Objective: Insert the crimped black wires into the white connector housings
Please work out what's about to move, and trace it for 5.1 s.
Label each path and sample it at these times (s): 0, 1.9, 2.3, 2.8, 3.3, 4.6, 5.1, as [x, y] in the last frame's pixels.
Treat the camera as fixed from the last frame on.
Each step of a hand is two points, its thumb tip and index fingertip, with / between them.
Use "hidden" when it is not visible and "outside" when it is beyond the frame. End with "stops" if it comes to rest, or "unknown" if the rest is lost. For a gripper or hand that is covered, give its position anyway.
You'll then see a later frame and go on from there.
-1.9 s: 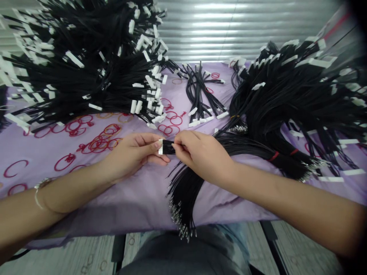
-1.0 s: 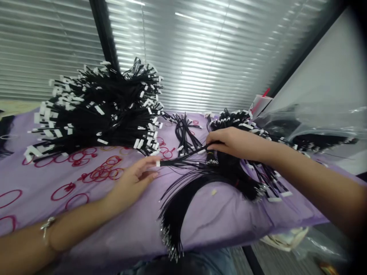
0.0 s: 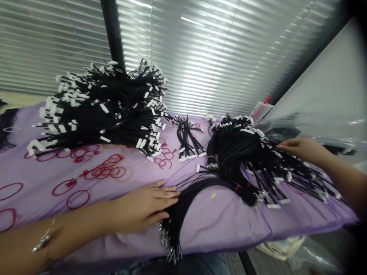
black wire harness with white connectors: hidden [210, 98] [200, 149] [195, 153] [190, 134] [175, 164] [165, 182]
left hand: [168, 216]/[181, 203] [163, 197]/[173, 188] [138, 146]/[167, 159] [158, 171]/[157, 175] [142, 156]/[147, 173] [145, 169]/[144, 193] [158, 169]/[152, 201]

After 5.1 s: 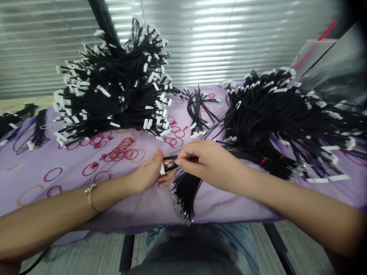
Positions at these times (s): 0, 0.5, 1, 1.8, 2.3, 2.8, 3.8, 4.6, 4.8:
black wire harness with white connectors: [173, 161] [183, 160] [181, 165] [182, 166] [182, 166] [183, 169] [184, 155] [195, 145] [194, 143]
crimped black wire: [188, 159] [197, 155] [196, 160] [196, 160] [194, 159] [193, 162] [192, 149] hidden hidden
left hand: [161, 148]/[163, 180] [179, 140]/[172, 175] [178, 153]/[170, 179] [181, 156]/[172, 179] [181, 153]/[174, 180] [185, 155]/[175, 183] [184, 145]/[179, 161] [172, 133]/[167, 158] [172, 132]/[167, 156]
right hand: [180, 162]/[184, 170] [188, 158]/[193, 167] [189, 163]/[190, 170] [186, 163]/[187, 169] [187, 161]/[190, 170] [185, 162]/[193, 171] [188, 145]/[184, 149] [185, 170]/[186, 174] [183, 166]/[183, 169]

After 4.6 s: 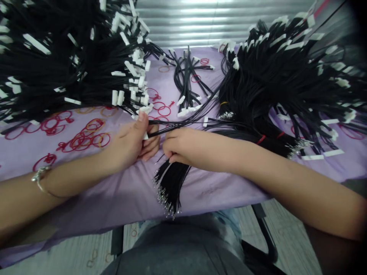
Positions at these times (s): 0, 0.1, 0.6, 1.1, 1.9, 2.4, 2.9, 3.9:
black wire harness with white connectors: [181, 125] [179, 122] [158, 128] [159, 140] [159, 142] [162, 140] [160, 125] [160, 135]
crimped black wire: [163, 160] [160, 160] [165, 149] [180, 133] [179, 140] [177, 139] hidden hidden
left hand: [145, 108]/[145, 144] [144, 105]/[144, 142] [137, 109]/[145, 144] [140, 126]/[148, 153] [150, 133]/[147, 159] [159, 129]/[150, 157] [149, 106]/[143, 142] unknown
right hand: [169, 157]/[171, 161] [167, 153]/[167, 156] [165, 141]/[168, 148] [170, 137]/[176, 148] [168, 141]/[173, 150] [166, 136]/[169, 143] [175, 120]/[169, 129] [165, 136]/[165, 134]

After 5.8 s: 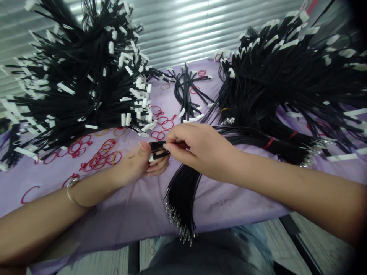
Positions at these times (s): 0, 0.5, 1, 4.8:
black wire harness with white connectors: [160, 150] [161, 145] [162, 140] hidden
right hand: [168, 146]/[170, 150] [166, 146]/[171, 152] [170, 163]/[170, 168] [169, 157]/[168, 164]

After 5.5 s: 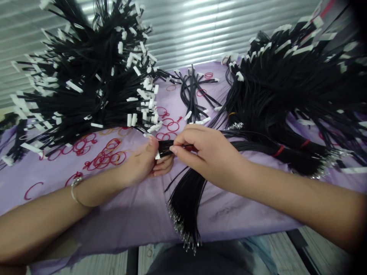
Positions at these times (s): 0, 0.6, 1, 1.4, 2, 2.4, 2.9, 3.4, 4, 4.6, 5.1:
black wire harness with white connectors: [166, 147] [166, 148] [170, 147] [176, 152] [172, 156] [173, 143] [186, 138] [168, 144] [172, 154] [174, 170] [175, 169]
crimped black wire: hidden hidden hidden hidden hidden hidden [176, 189] [185, 161] [195, 146] [196, 156] [197, 157]
left hand: [151, 134]/[159, 164] [154, 133]/[158, 164] [148, 129]/[158, 164] [164, 161]/[161, 174] [165, 168]/[165, 174] [161, 134]/[154, 167] [157, 127]/[151, 162] [157, 133]/[156, 167] [156, 148]/[156, 175] [176, 180]/[163, 193] [175, 187]/[165, 195]
right hand: [172, 148]/[177, 155] [171, 149]/[175, 156] [176, 149]/[168, 137] [177, 138]/[176, 143] [177, 148]/[191, 159] [180, 138]/[178, 142] [177, 184]/[182, 184] [175, 164]/[180, 170] [184, 150]/[195, 161] [186, 164]/[196, 175] [187, 164]/[194, 173]

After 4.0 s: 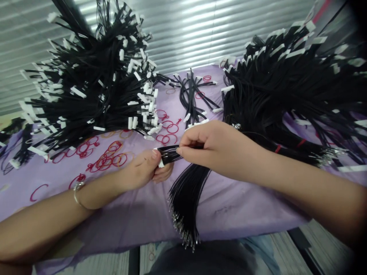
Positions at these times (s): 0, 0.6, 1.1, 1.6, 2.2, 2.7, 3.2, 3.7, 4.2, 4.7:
black wire harness with white connectors: [170, 154] [173, 170] [173, 169] [174, 166] [173, 166] [173, 167] [172, 168] stops
crimped black wire: [192, 147] [193, 156] [194, 157] [196, 156] [196, 158] [195, 159] [192, 160] [188, 163] stops
left hand: [155, 149]/[156, 175] [174, 179]/[163, 192] [173, 186]/[165, 195] [173, 180]/[161, 191] [172, 179]/[162, 191] [173, 181]/[163, 192] [174, 182]/[164, 192] [175, 182]/[162, 192] [177, 187]/[162, 192] [176, 185]/[164, 194]
right hand: [182, 150]/[192, 161] [183, 164]/[193, 174] [184, 164]/[192, 173] [187, 161]/[195, 171] [185, 165]/[195, 174] [182, 166]/[195, 173] [183, 165]/[188, 173] [180, 165]/[183, 173] [178, 168]/[184, 174] [178, 169]/[183, 175]

